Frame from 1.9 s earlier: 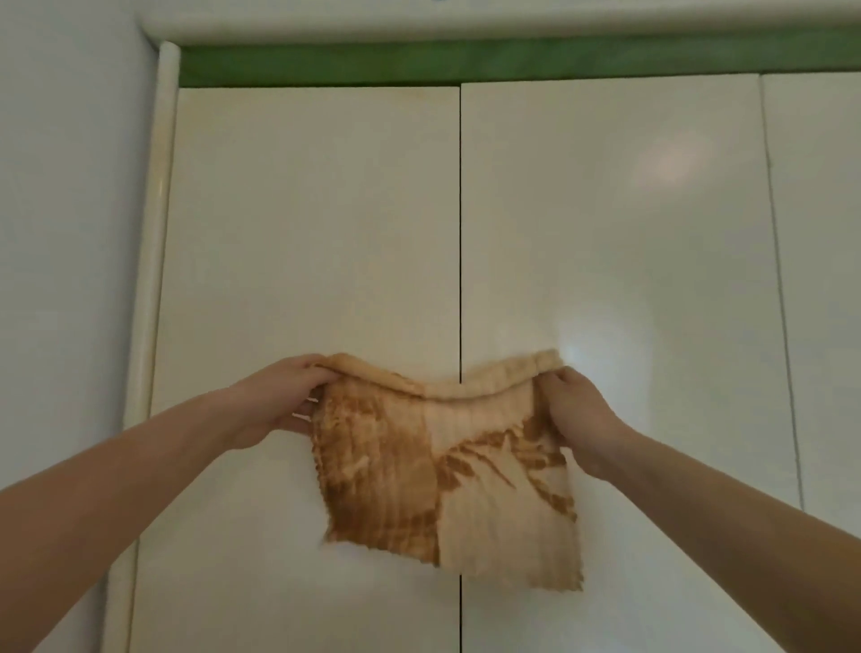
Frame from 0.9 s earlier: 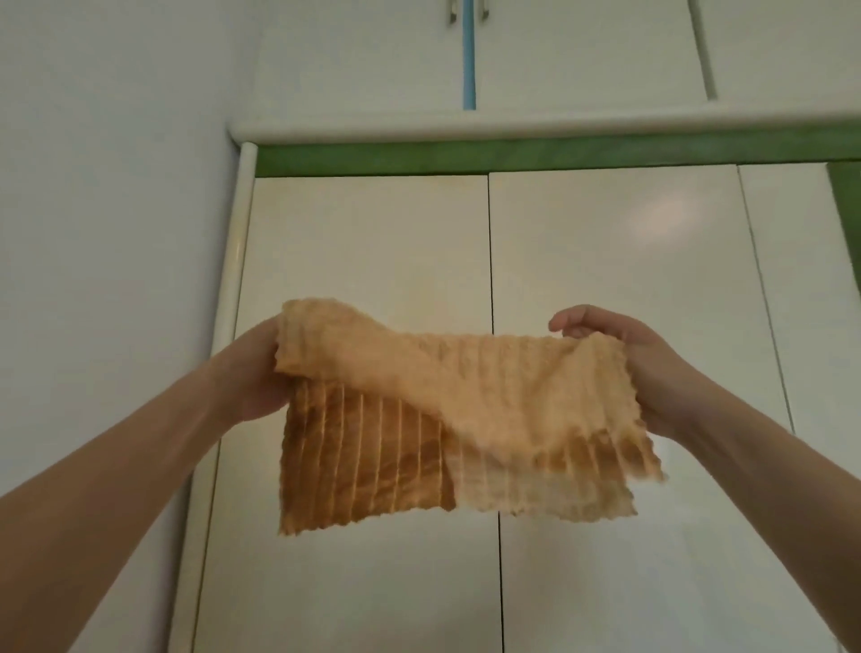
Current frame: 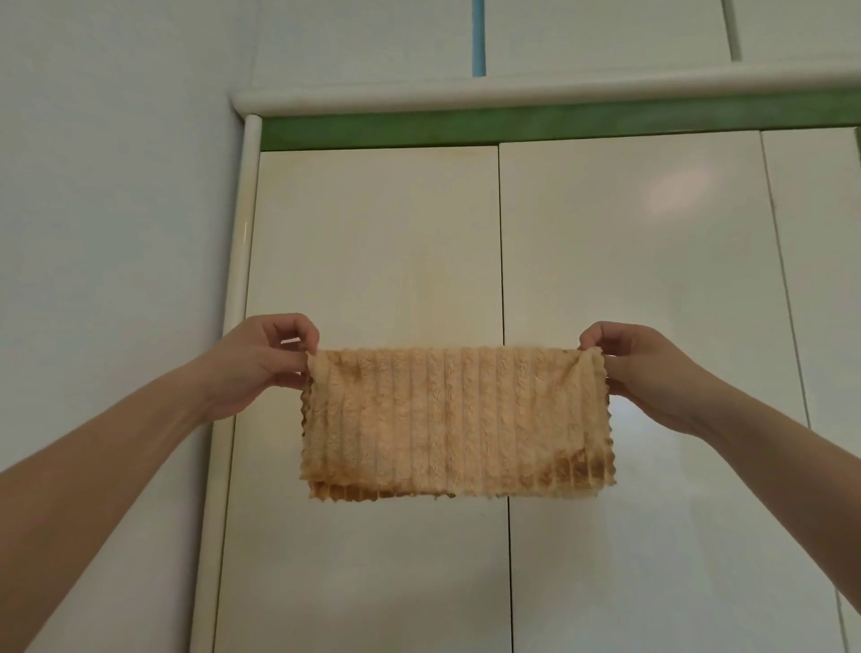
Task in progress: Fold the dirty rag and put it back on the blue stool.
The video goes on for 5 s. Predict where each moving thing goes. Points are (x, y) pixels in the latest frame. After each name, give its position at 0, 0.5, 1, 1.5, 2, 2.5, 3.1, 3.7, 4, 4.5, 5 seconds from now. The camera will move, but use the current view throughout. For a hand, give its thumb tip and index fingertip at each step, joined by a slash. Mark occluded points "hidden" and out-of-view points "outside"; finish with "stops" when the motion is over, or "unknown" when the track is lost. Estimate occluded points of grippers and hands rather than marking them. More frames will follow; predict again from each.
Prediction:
tan ribbed rag: (457, 421) (462, 424) (462, 460) (450, 451) (484, 521) (441, 535) (403, 516) (446, 458) (503, 445) (566, 419) (555, 427)
left hand: (327, 375)/(313, 358) (332, 363)/(347, 356) (341, 385)/(353, 397) (351, 395)/(353, 394) (374, 447)/(377, 453) (434, 457)/(448, 472) (411, 443)/(419, 447) (415, 401)/(417, 404) (465, 392)/(463, 397) (541, 366)/(519, 376) (541, 348)/(533, 355)
right hand: (590, 370)/(591, 363) (583, 380)/(565, 389) (588, 395)/(579, 413) (554, 419)/(544, 410) (575, 449)/(582, 429) (461, 442)/(467, 418) (455, 470)/(456, 428) (499, 408)/(500, 418) (541, 388)/(548, 399) (605, 361)/(596, 373) (596, 359)/(572, 368)

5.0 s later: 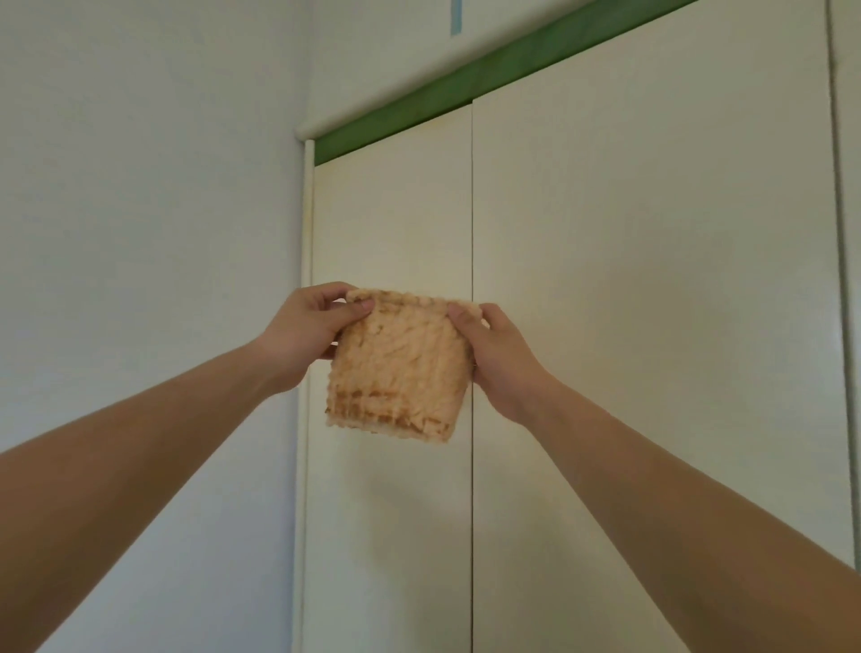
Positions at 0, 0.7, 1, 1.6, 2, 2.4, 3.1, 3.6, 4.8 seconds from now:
tan ribbed rag: (401, 365) outside outside hidden hidden hidden hidden hidden hidden
left hand: (374, 302)/(376, 309) outside outside unknown
right hand: (452, 309)/(450, 318) outside outside outside outside unknown

